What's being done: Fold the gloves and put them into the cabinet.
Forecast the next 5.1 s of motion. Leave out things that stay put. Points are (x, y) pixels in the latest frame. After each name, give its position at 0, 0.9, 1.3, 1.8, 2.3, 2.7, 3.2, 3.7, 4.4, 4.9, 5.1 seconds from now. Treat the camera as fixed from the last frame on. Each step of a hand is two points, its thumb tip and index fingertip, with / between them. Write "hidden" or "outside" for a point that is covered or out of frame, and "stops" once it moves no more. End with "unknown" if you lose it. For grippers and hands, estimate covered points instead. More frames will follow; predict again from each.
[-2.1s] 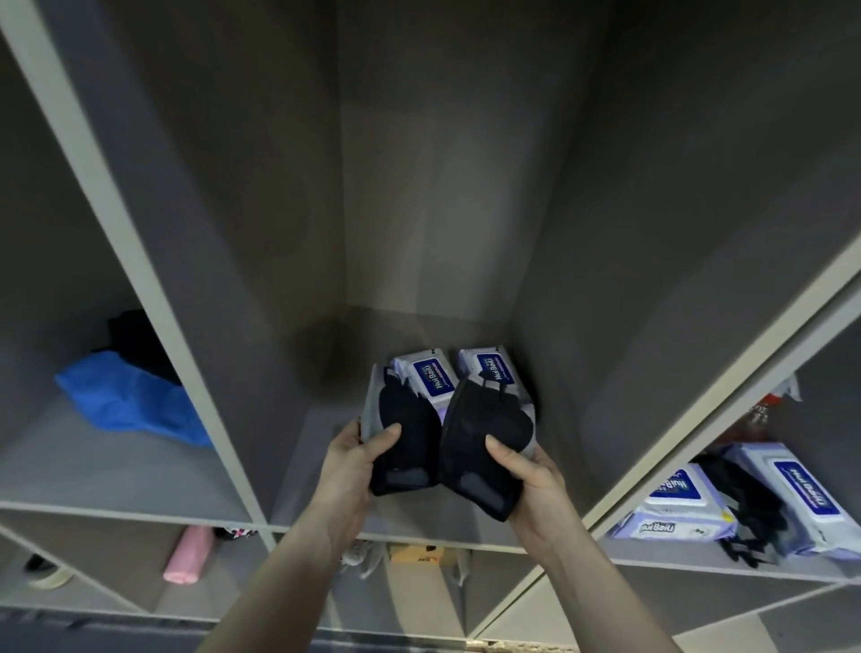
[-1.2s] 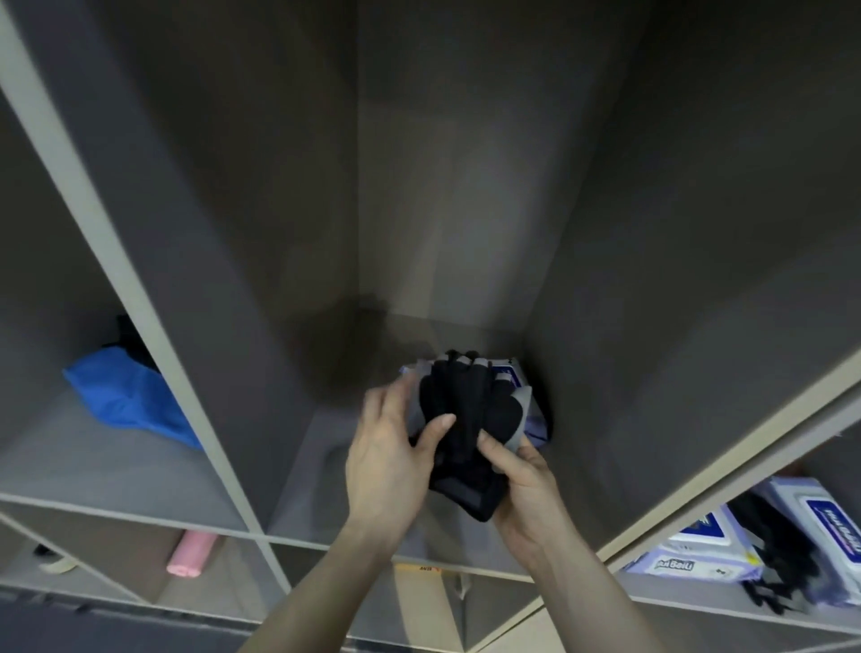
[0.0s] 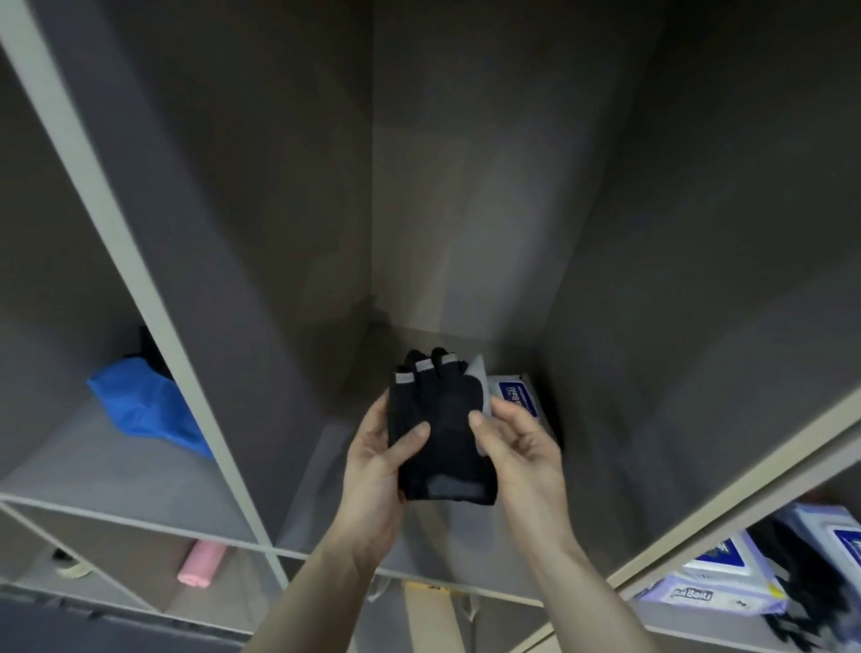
black fingerless glove with grey thumb: (420, 357) (505, 421) (515, 443) (760, 562) outside hidden hidden hidden hidden hidden hidden
black fingerless glove with grey thumb: (443, 431) (423, 438) (481, 460) (788, 601) outside outside outside outside outside outside outside
left hand: (430, 424)/(420, 387) (412, 431)/(435, 404) (504, 498)/(528, 452) outside/(745, 579) unknown
right hand: (476, 414)/(479, 395) (512, 431)/(505, 401) (488, 503)/(501, 439) (720, 634)/(743, 586) outside outside outside outside outside outside outside

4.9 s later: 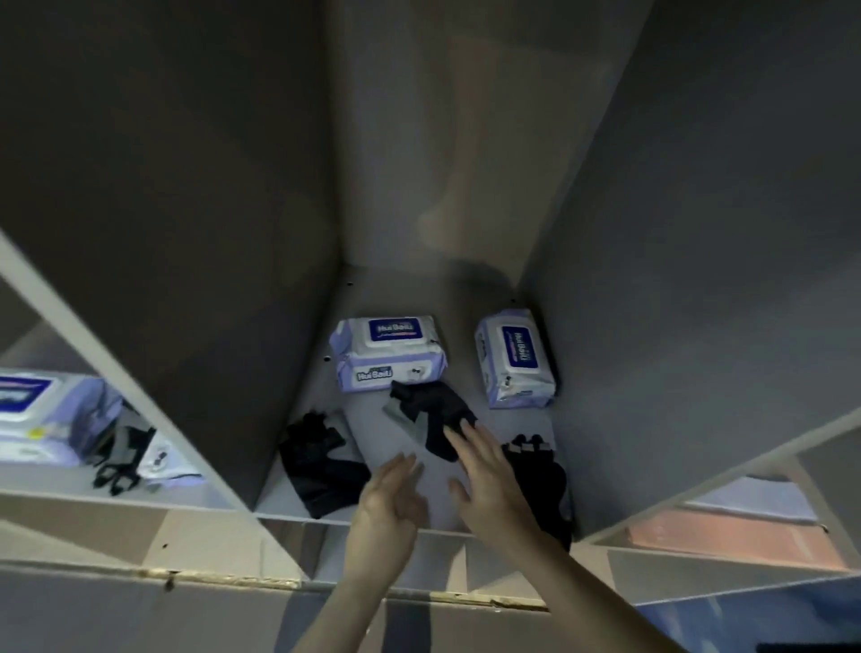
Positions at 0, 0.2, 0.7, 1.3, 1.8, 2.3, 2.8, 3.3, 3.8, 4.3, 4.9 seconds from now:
black fingerless glove with grey thumb: (430, 413) (430, 412) (414, 439) (419, 475) (454, 477) (475, 498) (485, 514) (488, 522) (487, 511) (482, 510) (501, 496)
black fingerless glove with grey thumb: (323, 463) (323, 463) (323, 463) (323, 463) (323, 463) (323, 463) (323, 463) (320, 477) (367, 449) (361, 448) (354, 477)
left hand: (407, 493)/(417, 457) (354, 482)/(360, 448) (393, 461)/(394, 450) (406, 466)/(428, 458) (436, 524)/(381, 419) (445, 536)/(430, 460) (346, 506)/(335, 471) (332, 504)/(291, 493) (387, 508)/(380, 438) (381, 445)/(388, 407) (367, 473)/(401, 441)
right hand: (450, 471)/(449, 421) (439, 464)/(436, 428) (428, 437)/(427, 432) (432, 471)/(442, 437) (490, 482)/(443, 457) (495, 485)/(453, 469) (506, 493)/(482, 466) (489, 499)/(476, 461) (480, 505)/(464, 464) (468, 514)/(456, 455) (501, 498)/(488, 453)

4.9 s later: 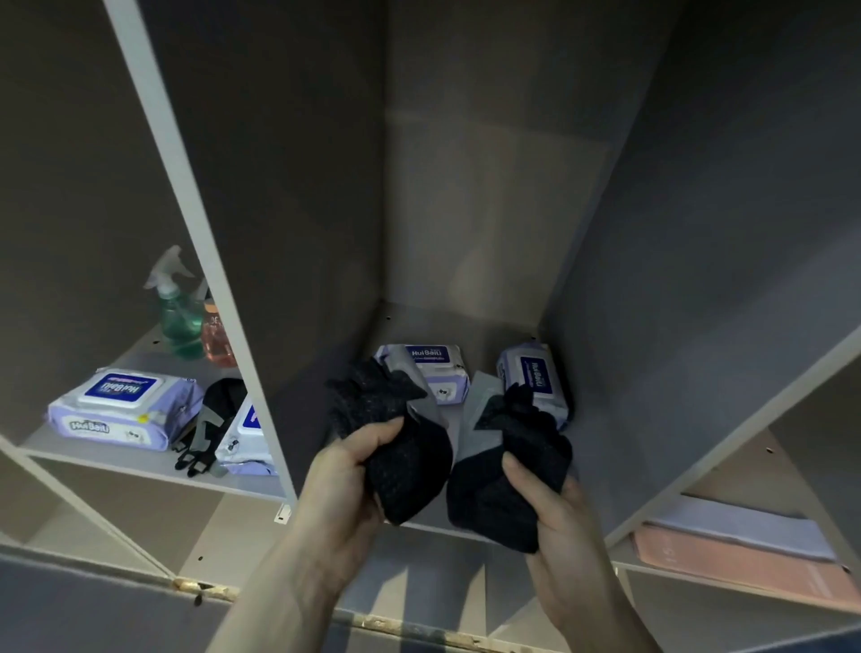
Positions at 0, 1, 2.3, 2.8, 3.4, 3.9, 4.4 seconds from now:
black fingerless glove with grey thumb: (506, 464) (523, 449) hidden (476, 478) (478, 488) (483, 480) (478, 480)
black fingerless glove with grey thumb: (396, 438) (444, 415) hidden hidden hidden hidden hidden
left hand: (407, 422)/(430, 414) (413, 374)/(465, 394) unknown

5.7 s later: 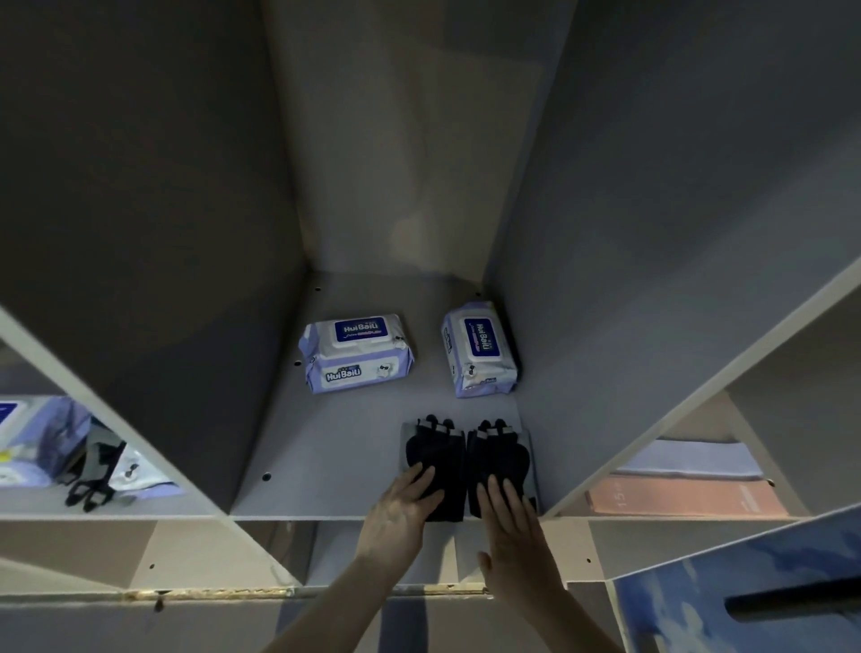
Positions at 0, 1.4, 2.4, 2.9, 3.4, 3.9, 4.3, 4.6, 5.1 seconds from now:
black fingerless glove with grey thumb: (94, 466) (94, 466) (52, 409) outside outside outside outside outside outside
left hand: (410, 545)/(438, 511) outside outside outside outside outside outside outside outside
right hand: (479, 613)/(478, 511) outside (59, 439)/(61, 410) outside outside outside outside outside outside

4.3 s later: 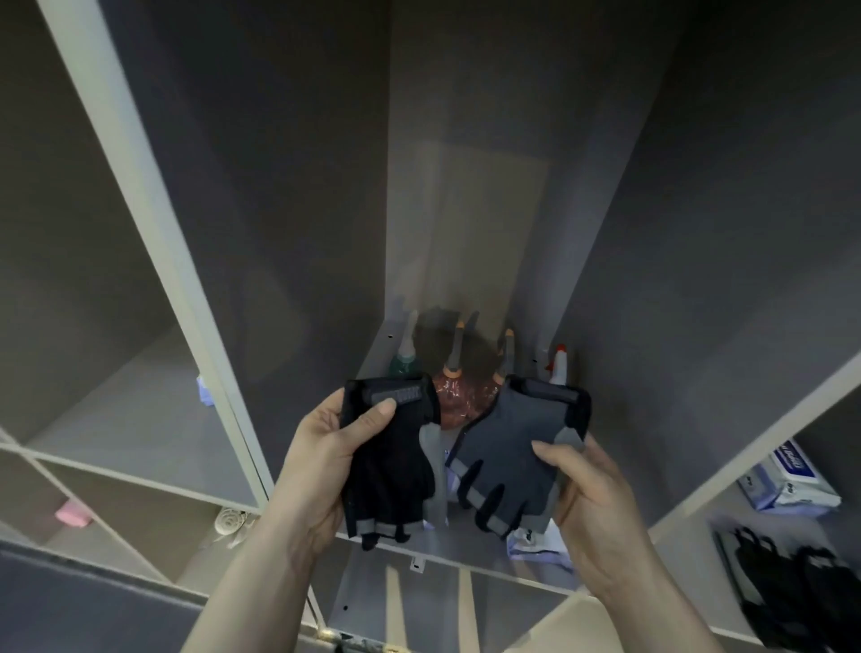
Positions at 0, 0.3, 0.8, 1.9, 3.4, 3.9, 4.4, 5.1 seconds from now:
black fingerless glove with grey thumb: (391, 458) (403, 434) (463, 463) (391, 423) hidden hidden hidden (487, 511)
grey-backed fingerless glove: (518, 455) (522, 463) (520, 427) (509, 426) hidden hidden hidden (686, 602)
left hand: (394, 408)/(402, 393) (402, 391)/(404, 376) (430, 484)/(489, 438) (387, 419)/(398, 401) unknown
right hand: (532, 447)/(523, 418) (519, 425)/(504, 436) (499, 416)/(472, 402) (533, 427)/(503, 400) unknown

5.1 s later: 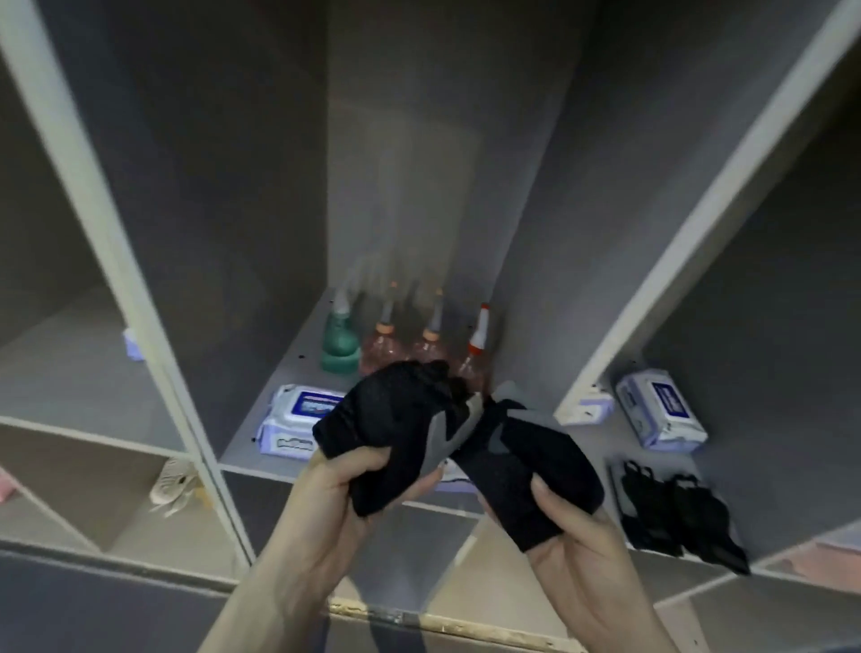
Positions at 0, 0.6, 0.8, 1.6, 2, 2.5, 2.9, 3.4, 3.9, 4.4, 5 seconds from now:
black fingerless glove with grey thumb: (397, 431) (561, 519) (622, 542) (671, 495) (579, 460) (549, 488) (533, 485) stops
grey-backed fingerless glove: (527, 464) (836, 612) outside outside (761, 467) (689, 447) (747, 454) outside outside outside outside
black fingerless glove with grey thumb: hidden hidden hidden hidden hidden hidden hidden outside (786, 464) (835, 444) outside
left hand: (399, 459)/(411, 412) (626, 523)/(616, 505) (709, 546)/(676, 492) (755, 482)/(779, 457) (636, 447)/(630, 439) (595, 443)/(577, 443) (754, 453)/(754, 442) outside outside outside outside
right hand: (523, 494)/(507, 436) outside/(775, 565) outside outside/(844, 477) (784, 473)/(748, 447) (710, 464)/(680, 424) (785, 489)/(758, 451) outside (774, 492)/(748, 478) (856, 454)/(846, 442) outside

